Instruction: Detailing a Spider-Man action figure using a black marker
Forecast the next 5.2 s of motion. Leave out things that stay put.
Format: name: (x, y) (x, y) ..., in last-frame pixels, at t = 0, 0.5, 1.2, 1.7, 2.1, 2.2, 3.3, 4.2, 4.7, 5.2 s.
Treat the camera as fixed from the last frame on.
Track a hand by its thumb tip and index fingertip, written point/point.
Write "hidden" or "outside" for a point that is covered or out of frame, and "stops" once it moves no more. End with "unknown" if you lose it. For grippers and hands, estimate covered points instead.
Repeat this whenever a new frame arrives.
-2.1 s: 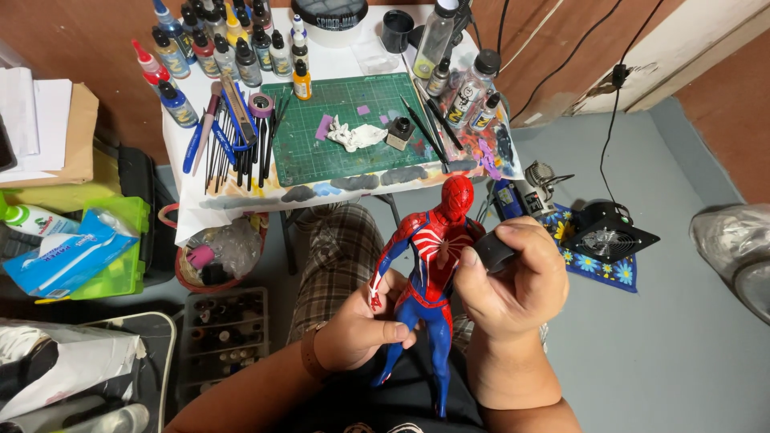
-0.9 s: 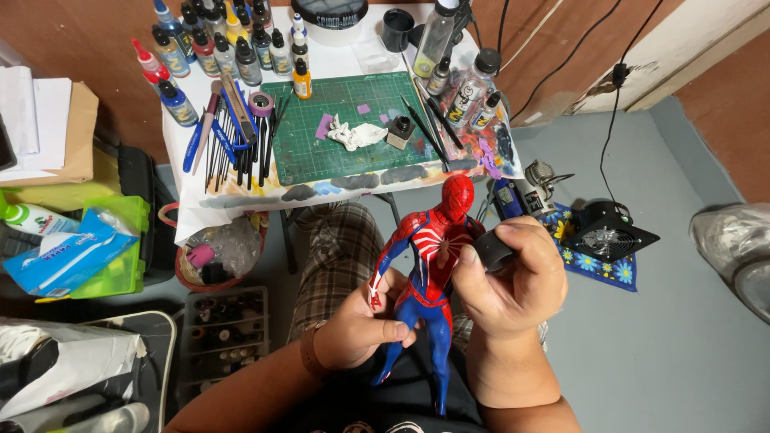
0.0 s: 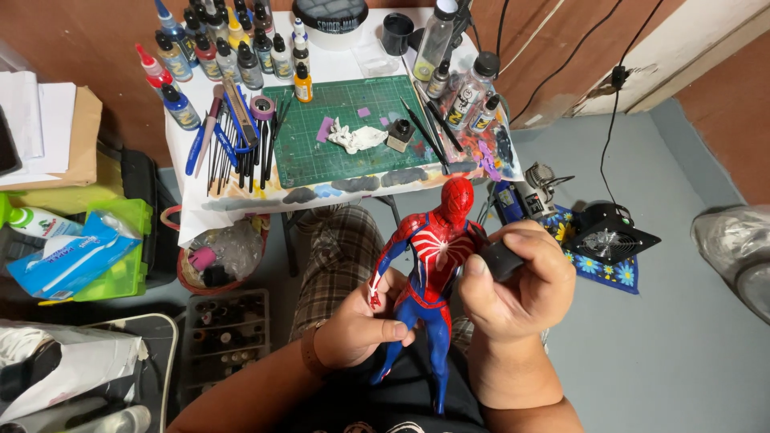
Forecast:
black cap with fine applicator tip: (498, 259) (509, 291) (498, 289) (493, 284) stops
left hand: (408, 331)/(403, 298) (408, 332)/(415, 292) stops
right hand: (476, 258)/(514, 243) (480, 285)/(527, 271) (471, 285)/(518, 273) (466, 281)/(508, 267) stops

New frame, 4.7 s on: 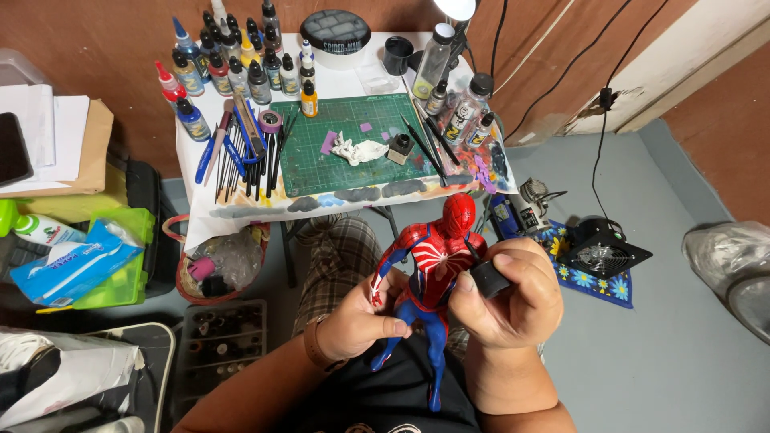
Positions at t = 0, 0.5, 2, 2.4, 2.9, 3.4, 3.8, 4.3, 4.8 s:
black cap with fine applicator tip: (488, 279) (487, 279) (491, 275) (492, 276) (492, 274) (496, 282) (492, 267) (501, 257) (502, 255)
right hand: (464, 274)/(503, 263) (463, 275)/(502, 263) (467, 269)/(507, 261) (468, 269)/(506, 261) (467, 268)/(507, 260) (471, 277)/(513, 265) (469, 265)/(504, 252) (478, 258)/(515, 242) (479, 255)/(515, 241)

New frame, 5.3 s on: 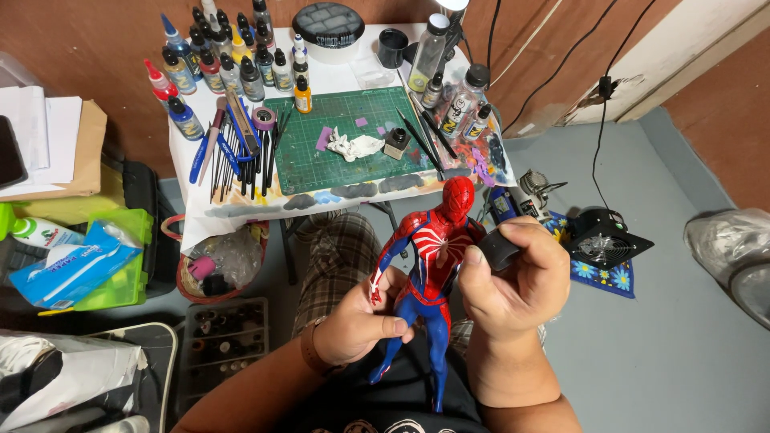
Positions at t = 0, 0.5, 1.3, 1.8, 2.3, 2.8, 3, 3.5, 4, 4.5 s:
red and blue Spider-Man figure: (428, 289) (428, 290) (428, 290) (429, 290) (428, 290) (421, 283) (413, 274) (364, 240) (337, 221) (338, 221)
black cap with fine applicator tip: (497, 249) (496, 251) (494, 255) (495, 256) (491, 257) (526, 243) (526, 232) (482, 155) (405, 124) (413, 124)
left hand: (410, 325)/(411, 290) (410, 325)/(408, 291) (409, 326)/(411, 291) (409, 327)/(411, 291) (410, 326)/(411, 291) (399, 318)/(406, 286) (392, 310)/(404, 278) (357, 275)/(359, 248) (335, 254)/(331, 231) (334, 254)/(335, 229)
right hand: (474, 250)/(511, 233) (474, 251)/(509, 236) (472, 255)/(508, 239) (472, 256)/(511, 241) (468, 258)/(506, 241) (506, 248)/(535, 231) (507, 238)/(537, 221) (469, 155)/(480, 141) (395, 132)/(399, 116) (402, 134)/(405, 117)

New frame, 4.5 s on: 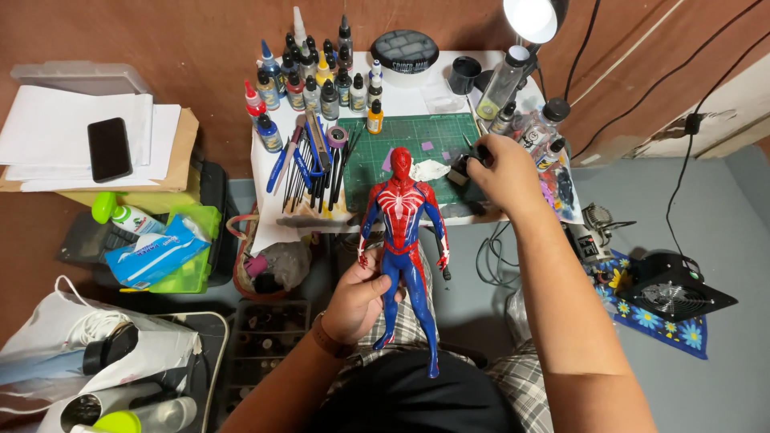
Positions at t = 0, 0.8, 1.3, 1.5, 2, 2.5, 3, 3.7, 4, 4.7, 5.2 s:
red and blue Spider-Man figure: (401, 245) (403, 246) (406, 246) (408, 248) (428, 275) (450, 310) (456, 320) (462, 323) (462, 324) (460, 317) (456, 313)
black cap with fine applicator tip: (482, 154) (492, 153) (491, 157) (489, 157) (544, 240) (539, 297) (537, 298) (541, 299) (543, 302) (543, 299) (561, 297)
left hand: (394, 277)/(396, 252) (393, 279)/(398, 258) (395, 281)/(399, 262) (398, 282)/(401, 262) (412, 308)/(421, 282) (421, 341)/(433, 310) (426, 350)/(443, 317) (433, 351)/(446, 321) (434, 351)/(446, 321) (431, 348)/(446, 318) (433, 342)/(413, 315)
right hand: (471, 163)/(475, 146) (487, 161)/(491, 144) (488, 163)/(491, 148) (486, 164)/(490, 149) (524, 247)/(551, 216) (514, 302)/(554, 277) (513, 294)/(551, 280) (515, 293)/(552, 282) (519, 298)/(556, 284) (517, 297)/(555, 283) (539, 300)/(574, 282)

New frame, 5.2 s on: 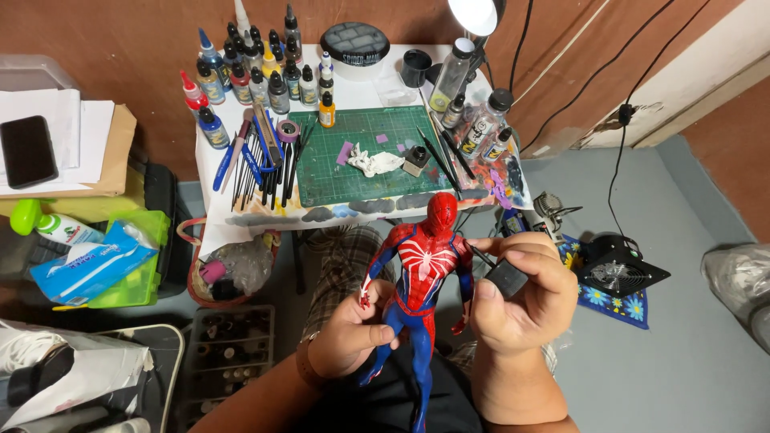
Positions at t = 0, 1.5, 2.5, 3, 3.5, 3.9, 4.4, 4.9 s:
red and blue Spider-Man figure: (414, 303) (424, 300) (423, 303) (425, 307) (428, 313) stops
black cap with fine applicator tip: (505, 277) (481, 249) (476, 249) (474, 255) stops
left hand: (392, 334)/(372, 308) (404, 344)/(407, 309) (415, 371)/(388, 322) (418, 375)/(391, 325) (424, 382)/(399, 329) stops
right hand: (486, 282)/(517, 261) (462, 254)/(491, 238) (458, 252)/(487, 238) (458, 258)/(486, 243) stops

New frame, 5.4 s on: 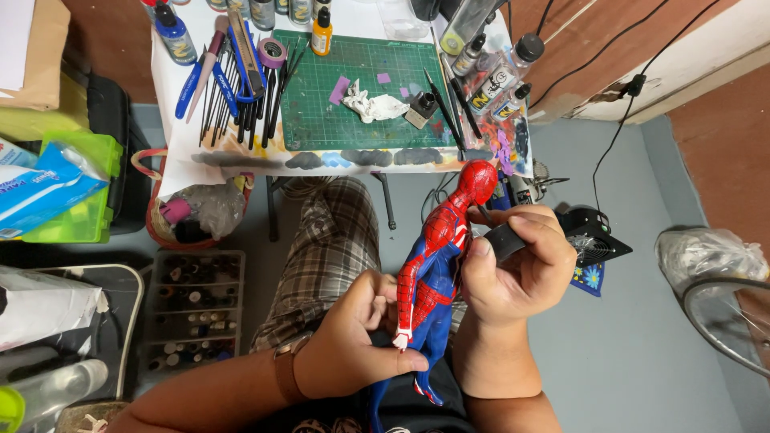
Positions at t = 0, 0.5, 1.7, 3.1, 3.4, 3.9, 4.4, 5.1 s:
black cap with fine applicator tip: (503, 241) (507, 248) (506, 247) (511, 256) (510, 254) (501, 237) (503, 242) (497, 237)
right hand: (482, 238)/(518, 226) (484, 247)/(524, 231) (484, 246)/(523, 232) (487, 255)/(528, 242) (487, 251)/(525, 239) (481, 234)/(516, 225) (482, 243)/(519, 229) (475, 237)/(511, 225)

